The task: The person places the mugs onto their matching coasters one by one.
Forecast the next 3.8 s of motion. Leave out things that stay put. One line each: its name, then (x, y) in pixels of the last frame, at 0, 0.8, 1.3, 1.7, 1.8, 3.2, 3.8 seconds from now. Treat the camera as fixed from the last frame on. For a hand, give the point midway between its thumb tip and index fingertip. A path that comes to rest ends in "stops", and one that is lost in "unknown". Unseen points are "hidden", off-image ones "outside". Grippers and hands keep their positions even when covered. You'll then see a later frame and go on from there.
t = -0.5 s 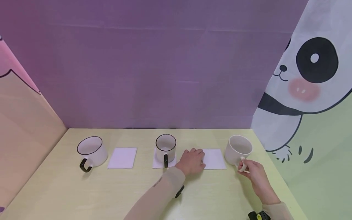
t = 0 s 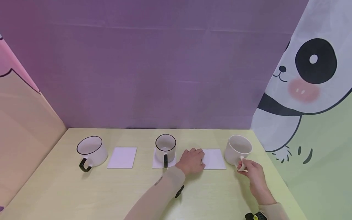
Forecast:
plain white mug with white handle: (238, 150) (239, 150) (240, 148) (239, 147) (239, 147) (230, 147) (225, 147)
right hand: (234, 160) (236, 158) (237, 157) (236, 157) (236, 157) (228, 157) (223, 157)

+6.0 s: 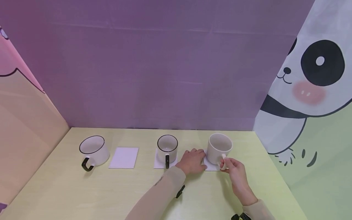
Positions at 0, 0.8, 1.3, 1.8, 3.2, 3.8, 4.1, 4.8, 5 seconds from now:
left hand: (200, 160) (200, 160) (199, 162) (199, 161) (193, 158) (188, 154) (183, 152) (171, 150) (169, 150)

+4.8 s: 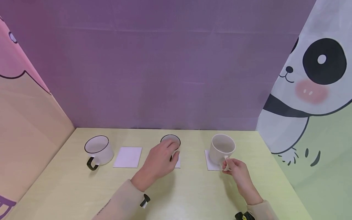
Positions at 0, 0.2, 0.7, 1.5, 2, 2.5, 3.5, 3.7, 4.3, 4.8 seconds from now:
left hand: (174, 149) (172, 149) (163, 148) (148, 140) (138, 140) (129, 142) (108, 143) (104, 142) (92, 146) (87, 151)

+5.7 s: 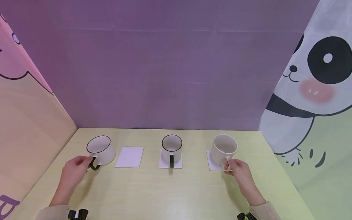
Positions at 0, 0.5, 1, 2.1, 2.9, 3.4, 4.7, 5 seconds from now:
right hand: (220, 160) (220, 160) (221, 160) (222, 160) (220, 156) (213, 152) (198, 146) (196, 145)

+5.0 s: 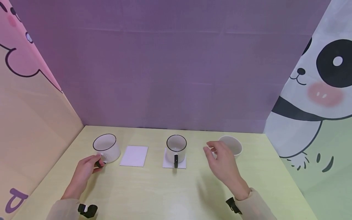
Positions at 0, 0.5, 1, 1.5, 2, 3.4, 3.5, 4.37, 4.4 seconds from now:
right hand: (200, 146) (193, 145) (186, 144) (180, 142) (175, 140) (163, 140) (161, 140) (151, 137) (151, 137)

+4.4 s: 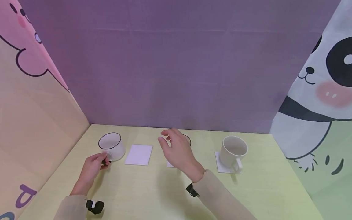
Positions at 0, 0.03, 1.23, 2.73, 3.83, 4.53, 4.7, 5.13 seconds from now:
right hand: (156, 137) (156, 136) (147, 130) (143, 136) (142, 146) (143, 151) (143, 152) (143, 154)

